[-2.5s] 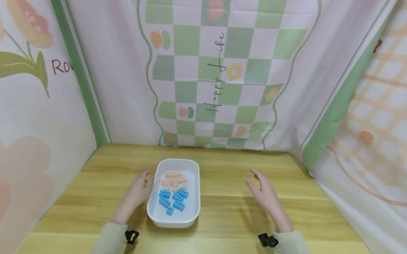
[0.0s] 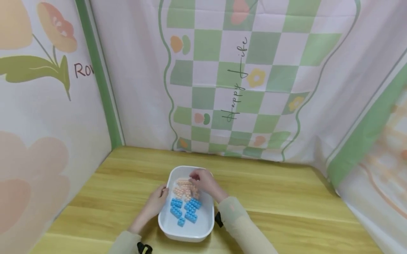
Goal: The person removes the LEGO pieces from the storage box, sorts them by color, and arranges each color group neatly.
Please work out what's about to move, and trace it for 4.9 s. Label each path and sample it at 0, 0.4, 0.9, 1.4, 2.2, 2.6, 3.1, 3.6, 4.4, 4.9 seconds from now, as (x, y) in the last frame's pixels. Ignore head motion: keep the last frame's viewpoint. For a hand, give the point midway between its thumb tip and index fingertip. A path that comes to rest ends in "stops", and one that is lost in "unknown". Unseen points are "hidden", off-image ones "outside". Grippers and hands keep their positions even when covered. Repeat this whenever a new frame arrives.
long peach brick with axle pegs: (184, 182) (184, 182) (185, 182) (186, 182) (187, 175) (191, 172) (208, 169) (224, 175) (234, 185) (232, 188)
right hand: (198, 179) (197, 179) (199, 182) (200, 183) (200, 174) (205, 172) (223, 170) (238, 175) (248, 186) (246, 188)

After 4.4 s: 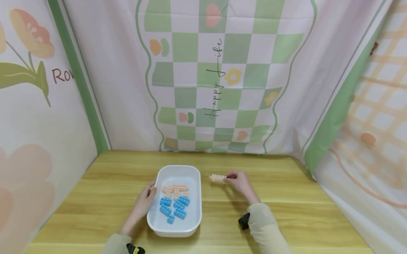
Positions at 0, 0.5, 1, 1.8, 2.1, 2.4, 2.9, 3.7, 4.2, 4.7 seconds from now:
right hand: (233, 179) (231, 181) (231, 181) (231, 181) (234, 176) (234, 169) (217, 167) (192, 175) (186, 179) (187, 184)

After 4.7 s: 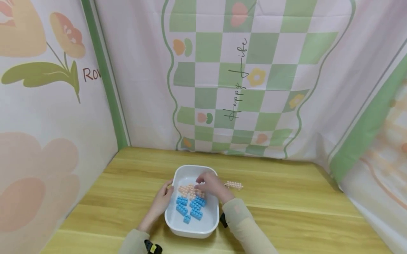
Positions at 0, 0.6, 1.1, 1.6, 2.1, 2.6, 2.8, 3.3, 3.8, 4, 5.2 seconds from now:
long peach brick with axle pegs: (195, 188) (195, 188) (194, 185) (194, 180) (194, 180) (201, 178) (207, 174) (218, 173) (230, 174) (237, 175) (257, 182)
right hand: (204, 185) (208, 189) (206, 185) (205, 179) (206, 180) (213, 177) (219, 174) (230, 173) (244, 175) (250, 176) (270, 184)

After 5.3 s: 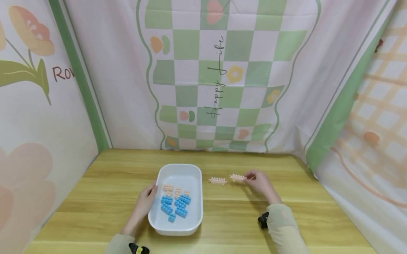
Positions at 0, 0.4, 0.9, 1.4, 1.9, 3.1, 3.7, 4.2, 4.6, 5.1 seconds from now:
right hand: (252, 179) (251, 181) (250, 184) (250, 184) (253, 177) (207, 170) (191, 174) (184, 178) (181, 181) (179, 184)

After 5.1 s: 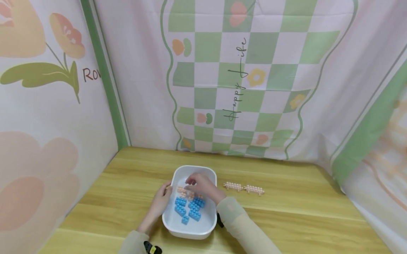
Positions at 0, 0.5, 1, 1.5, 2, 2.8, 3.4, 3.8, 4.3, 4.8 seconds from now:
short peach brick: (182, 190) (182, 190) (185, 191) (186, 188) (186, 182) (207, 175) (231, 173) (244, 177) (258, 181) (269, 186)
right hand: (194, 186) (194, 191) (196, 191) (196, 187) (196, 181) (219, 175) (243, 174) (255, 177) (271, 181) (281, 187)

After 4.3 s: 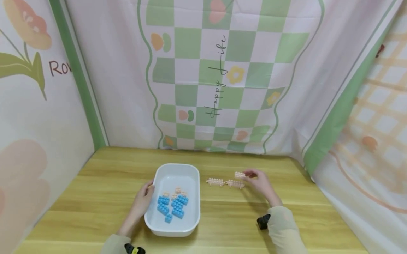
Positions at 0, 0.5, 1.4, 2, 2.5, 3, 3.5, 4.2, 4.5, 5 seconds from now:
short peach brick: (240, 175) (250, 179) (253, 186) stops
right hand: (251, 175) (261, 180) (264, 186) (262, 187) (263, 177) (242, 166) (215, 167) (190, 175) (183, 184) (181, 192)

